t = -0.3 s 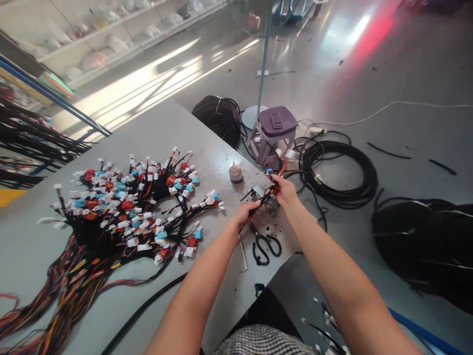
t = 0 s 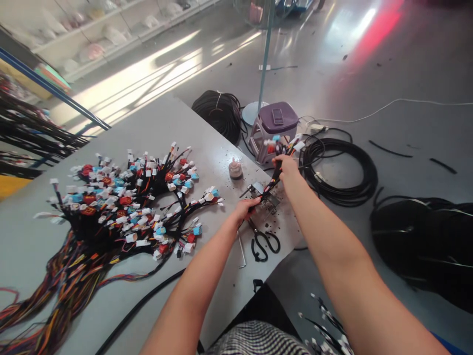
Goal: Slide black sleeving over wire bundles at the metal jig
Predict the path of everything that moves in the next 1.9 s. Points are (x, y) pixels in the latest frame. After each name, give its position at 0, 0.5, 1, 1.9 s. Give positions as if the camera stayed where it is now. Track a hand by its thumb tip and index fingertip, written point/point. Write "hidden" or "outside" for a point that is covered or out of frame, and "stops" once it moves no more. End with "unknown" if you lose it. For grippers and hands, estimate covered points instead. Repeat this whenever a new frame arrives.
wire harness with black sleeving: (266, 192) (260, 197) (260, 193) (244, 203)
black-handled scissors: (262, 241) (262, 241) (262, 241) (273, 246)
left hand: (262, 196)/(260, 205) (252, 203)/(249, 216) (255, 197)/(256, 210) (243, 197)/(248, 216)
right hand: (275, 158)/(277, 157) (265, 154)/(272, 167) (273, 169)/(271, 177) (265, 241)/(265, 253)

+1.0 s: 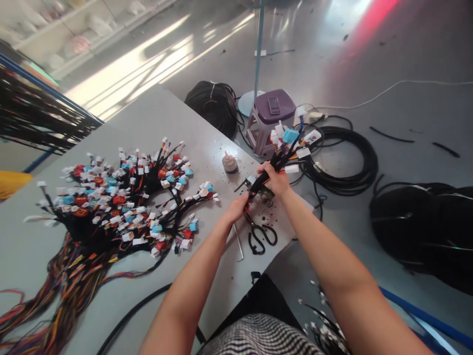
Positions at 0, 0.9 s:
wire harness with black sleeving: (256, 187) (240, 198)
black-handled scissors: (259, 234) (269, 240)
left hand: (250, 192)/(253, 205) (238, 192)/(244, 211)
right hand: (267, 162)/(265, 170) (261, 235)/(262, 247)

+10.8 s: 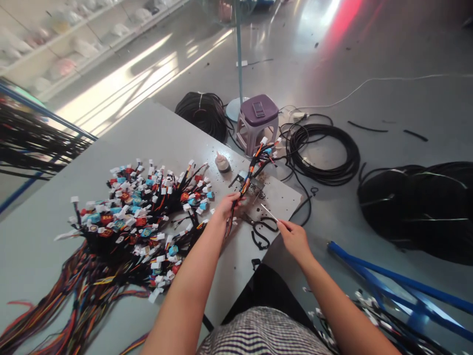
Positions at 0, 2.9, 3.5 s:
wire harness with black sleeving: hidden (233, 217) (200, 285)
red-handled screwdriver: (275, 218) (272, 173) (272, 173)

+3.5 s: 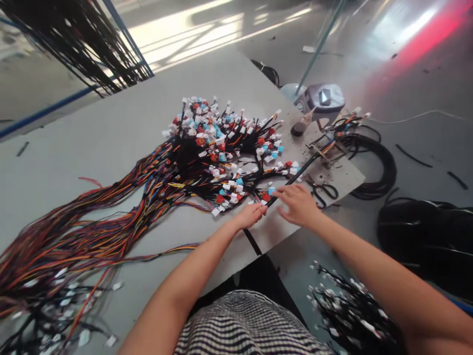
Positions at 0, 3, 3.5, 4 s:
wire harness with black sleeving: (271, 202) (205, 291) (156, 311) (221, 220)
left hand: (268, 204)/(265, 215) outside unknown

